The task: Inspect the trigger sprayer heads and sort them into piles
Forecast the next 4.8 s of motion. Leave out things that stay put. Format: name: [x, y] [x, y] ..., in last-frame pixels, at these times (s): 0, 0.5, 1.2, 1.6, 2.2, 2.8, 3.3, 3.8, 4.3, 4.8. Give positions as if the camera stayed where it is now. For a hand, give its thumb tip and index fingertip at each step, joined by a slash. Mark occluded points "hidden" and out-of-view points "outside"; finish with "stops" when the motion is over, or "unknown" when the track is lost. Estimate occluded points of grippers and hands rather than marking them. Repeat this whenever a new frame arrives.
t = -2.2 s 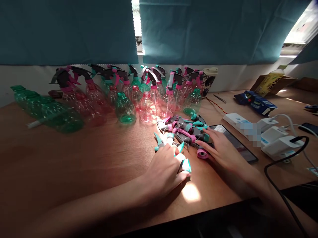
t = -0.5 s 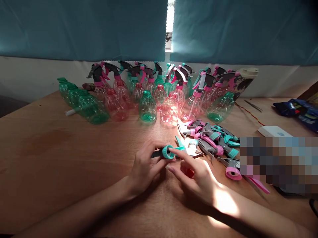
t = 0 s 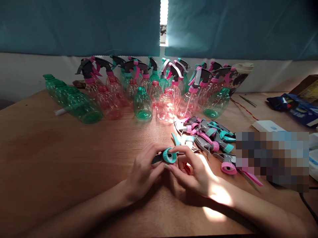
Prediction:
teal and gray trigger sprayer head: [167, 157] [169, 158] [170, 155] [166, 151] [167, 151] [170, 157] [171, 159] [159, 142] [157, 139] [157, 140]
small white gasket: [170, 156] [172, 158] [169, 154] [168, 152] [170, 152] hidden hidden [173, 156] [175, 168] [175, 169]
left hand: [166, 160]/[170, 154] [167, 161]/[173, 154] [172, 162]/[176, 153] [166, 155]/[168, 148] [166, 156]/[173, 144] [172, 162]/[177, 152] [173, 167]/[177, 160] [161, 148]/[165, 138] [158, 145]/[161, 137] [159, 145]/[162, 136]
right hand: [168, 169]/[167, 155] [169, 170]/[171, 160] [171, 160]/[175, 170] [178, 154]/[178, 159] [177, 158]/[170, 150] [177, 163]/[171, 157] [179, 166]/[174, 168] [179, 156]/[179, 160] [175, 168]/[180, 166] [176, 172]/[180, 171]

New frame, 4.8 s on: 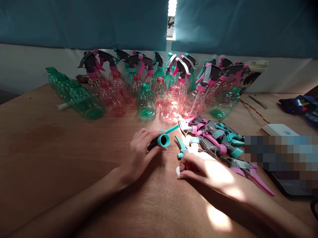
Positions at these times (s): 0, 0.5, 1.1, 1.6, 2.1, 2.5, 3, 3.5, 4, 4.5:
teal and gray trigger sprayer head: [161, 140] [162, 141] [162, 140] [167, 148] [176, 163] [176, 163] [175, 163] [176, 161] [175, 163] [174, 160]
small white gasket: [179, 171] [181, 176] [180, 169] [184, 164] [182, 162] [181, 165] [180, 163] hidden hidden hidden
left hand: [163, 145]/[167, 136] [163, 145]/[167, 137] [163, 146]/[166, 136] [166, 153]/[172, 145] [178, 169]/[185, 157] [177, 171]/[185, 158] [176, 167]/[184, 156] [179, 169]/[182, 156] [177, 167]/[180, 158] [174, 164]/[178, 156]
right hand: [180, 175]/[184, 173] [179, 177]/[184, 177] [181, 173]/[184, 168] [183, 162]/[183, 166] [186, 160]/[185, 160] [184, 163]/[186, 165] [189, 165]/[183, 163] [186, 169]/[181, 165] [182, 171]/[177, 162] [180, 165]/[175, 160]

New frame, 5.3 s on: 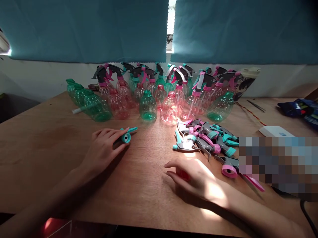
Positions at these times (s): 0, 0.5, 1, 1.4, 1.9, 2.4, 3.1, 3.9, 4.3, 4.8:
teal and gray trigger sprayer head: [185, 143] [187, 141] [180, 138] [169, 141] [164, 147] [164, 148] [165, 148] [167, 149] [167, 150] [169, 153]
small white gasket: hidden hidden hidden [172, 145] [167, 150] [168, 150] [169, 150] [170, 151] [170, 152] [173, 156]
left hand: [128, 143]/[130, 129] [194, 138]/[182, 138] [183, 148]/[180, 143] [174, 148]/[174, 142] [170, 156]/[169, 148] [168, 156]/[171, 148] [165, 155]/[173, 144] [167, 155]/[175, 146] [169, 157]/[177, 148] [168, 160]/[178, 153]
right hand: [170, 175]/[166, 169] [167, 187]/[170, 190] [169, 181]/[176, 189] [178, 154]/[181, 148] [169, 161]/[167, 151] [168, 161]/[167, 150] [171, 159]/[169, 149] [170, 161]/[168, 151] [169, 162]/[170, 151] [168, 166]/[169, 153]

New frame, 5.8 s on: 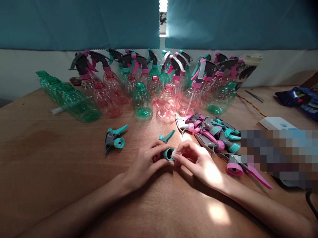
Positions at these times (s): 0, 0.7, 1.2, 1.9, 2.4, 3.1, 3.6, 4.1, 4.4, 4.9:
teal and gray trigger sprayer head: [166, 151] [169, 155] [171, 157] [170, 158] [170, 158] [170, 158] [169, 156] [169, 157] [167, 156] [169, 160]
small white gasket: [174, 155] [183, 153] [175, 161] [175, 162] [174, 161] hidden hidden hidden hidden hidden
left hand: [173, 162]/[175, 153] [175, 167]/[179, 157] [179, 171]/[183, 159] [176, 170]/[182, 155] [175, 168]/[182, 155] [174, 170]/[181, 154] [175, 167]/[180, 156] [177, 170]/[182, 155] [177, 170]/[181, 155] [177, 174]/[184, 158]
right hand: [174, 156]/[177, 153] [182, 152]/[180, 154] [179, 154]/[172, 155] [183, 166]/[177, 160] [180, 168]/[173, 157] [182, 166]/[175, 161] [177, 165]/[171, 157] [180, 164]/[174, 162] [178, 165]/[173, 160] [179, 168]/[175, 169]

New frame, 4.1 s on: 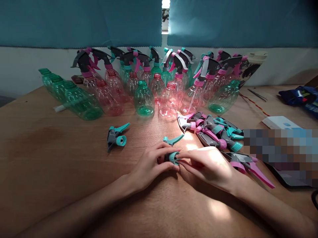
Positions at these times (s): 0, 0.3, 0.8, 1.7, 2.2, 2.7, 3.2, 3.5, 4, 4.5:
teal and gray trigger sprayer head: [171, 155] [170, 154] [172, 157] [142, 128] [121, 126] [124, 132] [123, 135] stops
pink and gray trigger sprayer head: [242, 163] [242, 163] [242, 163] [242, 163] [242, 163] [242, 163] [235, 166] [198, 172] [169, 159] [164, 152]
left hand: [179, 168]/[184, 154] [179, 168]/[183, 153] [179, 172]/[186, 156] [147, 136]/[150, 127] [134, 141]/[142, 133] [140, 146]/[133, 125] [160, 159]/[158, 142] [185, 188]/[193, 173] [172, 165]/[178, 144] [168, 158]/[172, 148]
right hand: [182, 162]/[176, 159] [180, 162]/[175, 157] [181, 165]/[177, 166] [177, 165]/[174, 155] [179, 160]/[174, 158] [206, 162]/[198, 161] [231, 182]/[222, 164] [203, 194]/[194, 189] [176, 168]/[175, 172] [174, 154]/[176, 153]

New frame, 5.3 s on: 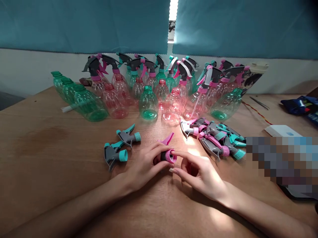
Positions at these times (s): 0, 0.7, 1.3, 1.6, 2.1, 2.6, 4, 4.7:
pink and gray trigger sprayer head: [167, 154] [171, 158] [172, 160] [169, 154] [164, 148] [163, 150] [165, 154] [172, 163]
small white gasket: [172, 156] [175, 162] [179, 162] [181, 162] [180, 165] [182, 166] [185, 147] [179, 169]
left hand: [170, 162]/[175, 153] [172, 166]/[179, 157] [173, 167]/[179, 161] [171, 162]/[176, 155] [165, 155]/[169, 147] [165, 157]/[169, 147] [169, 162]/[169, 154] [175, 174]/[179, 162]
right hand: [174, 169]/[170, 156] [174, 172]/[174, 162] [172, 177]/[169, 164] [173, 175]/[176, 170] [176, 169]/[181, 160] [180, 173]/[184, 164] [188, 153]/[186, 150] [181, 167]/[179, 165]

